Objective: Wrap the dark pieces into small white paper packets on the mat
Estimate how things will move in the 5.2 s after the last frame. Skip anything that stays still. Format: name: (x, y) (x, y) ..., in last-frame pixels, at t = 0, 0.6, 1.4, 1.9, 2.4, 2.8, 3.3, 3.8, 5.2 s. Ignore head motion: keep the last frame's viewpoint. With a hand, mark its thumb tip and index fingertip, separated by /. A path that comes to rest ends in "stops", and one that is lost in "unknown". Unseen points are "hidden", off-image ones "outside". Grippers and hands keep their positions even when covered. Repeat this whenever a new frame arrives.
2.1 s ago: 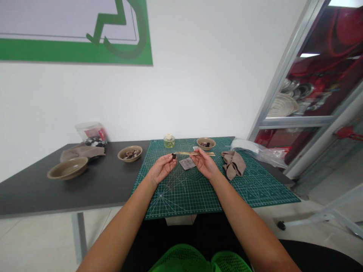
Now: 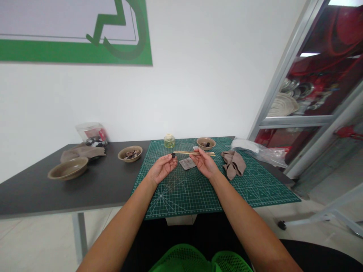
thin wooden sticks: (195, 153) (193, 156) (193, 154) (194, 154) (194, 154) (193, 155) (193, 155) (196, 152) (164, 127)
right hand: (197, 149)/(195, 151) (195, 150)/(194, 152) (197, 148)/(195, 151) (197, 148)/(196, 151) (197, 148)/(196, 151) (196, 149)/(195, 151) (197, 149)/(195, 151) (199, 147)/(197, 150) (171, 130)/(170, 127)

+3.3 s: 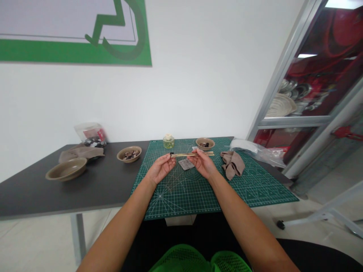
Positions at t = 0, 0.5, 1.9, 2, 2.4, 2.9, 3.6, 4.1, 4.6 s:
thin wooden sticks: (193, 155) (195, 152) (164, 128) stops
small dark piece: (172, 154) (171, 154) (169, 154) (169, 154) (175, 158) (207, 140) hidden hidden hidden
left hand: (171, 157)/(172, 155) (171, 156)/(171, 154) (168, 155)/(167, 155) (168, 155)/(166, 154) (177, 159)/(173, 156) (178, 158)/(176, 159) (145, 145)/(143, 144) (129, 157)/(134, 155) (130, 152)/(132, 154)
right hand: (197, 149)/(195, 152) (199, 148)/(197, 150) (170, 130)/(170, 127) (174, 140)/(170, 139) (176, 162)/(173, 159) (207, 140)/(206, 135) (216, 150)/(219, 155) (234, 165)/(232, 167) (234, 161)/(234, 160)

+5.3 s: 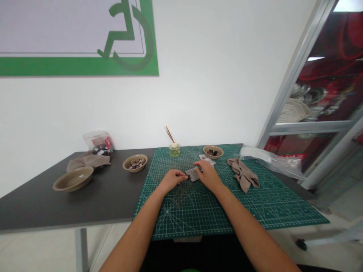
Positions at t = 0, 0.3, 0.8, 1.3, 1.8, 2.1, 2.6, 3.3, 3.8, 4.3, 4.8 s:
small dark piece: (188, 178) (186, 176) (183, 172) (191, 172) (195, 171) (191, 177) (191, 177) (192, 178) (190, 176) (194, 174) (192, 177)
left hand: (187, 177)/(186, 179) (185, 176)/(186, 177) (181, 171)/(180, 172) (191, 174)/(192, 172) (187, 184)/(193, 177) (190, 183)/(190, 177) (190, 183)/(190, 176) (186, 181)/(190, 177) (188, 182)/(189, 176) stops
right hand: (198, 167)/(193, 164) (202, 169)/(196, 167) (204, 168)/(199, 167) (193, 173)/(189, 170) (197, 172)/(193, 167) (193, 178)/(188, 173) (193, 178)/(191, 176) (192, 179)/(191, 178) (191, 178)/(190, 176) (194, 176)/(193, 175) (192, 179)/(191, 177)

